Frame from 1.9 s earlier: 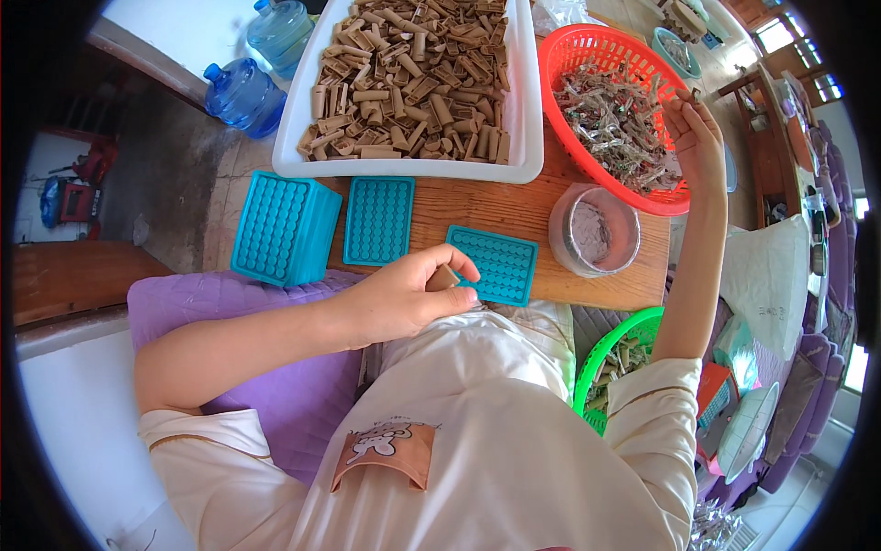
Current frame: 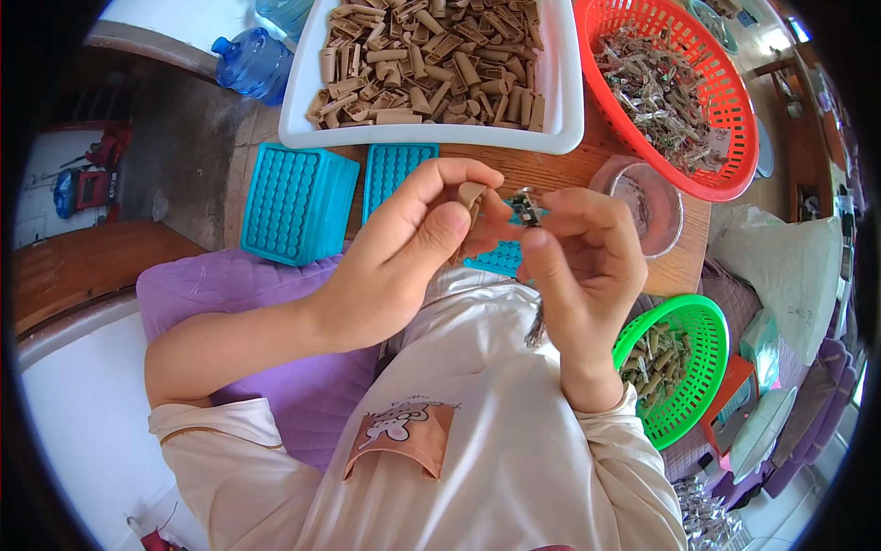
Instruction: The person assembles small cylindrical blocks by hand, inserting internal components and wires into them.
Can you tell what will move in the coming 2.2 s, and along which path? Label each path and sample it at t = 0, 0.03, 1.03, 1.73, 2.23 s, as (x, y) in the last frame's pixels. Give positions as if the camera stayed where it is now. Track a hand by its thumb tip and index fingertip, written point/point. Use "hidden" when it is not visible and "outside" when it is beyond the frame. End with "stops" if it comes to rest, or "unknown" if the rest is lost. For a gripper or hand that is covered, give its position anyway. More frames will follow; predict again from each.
brown plastic half-cylinder shell: (469, 201) (472, 203) (479, 197) (477, 188) (458, 184)
small circuit board with wires: (524, 209) (523, 211) (494, 222) (477, 203) (466, 206)
left hand: (467, 199)/(491, 177) (470, 205)/(493, 178) (483, 233)/(497, 170) (472, 201)/(495, 170) (465, 180)/(483, 157)
right hand: (530, 237)/(547, 205) (523, 238)/(541, 211) (480, 243)/(507, 237) (475, 230)/(486, 217) (485, 236)/(510, 210)

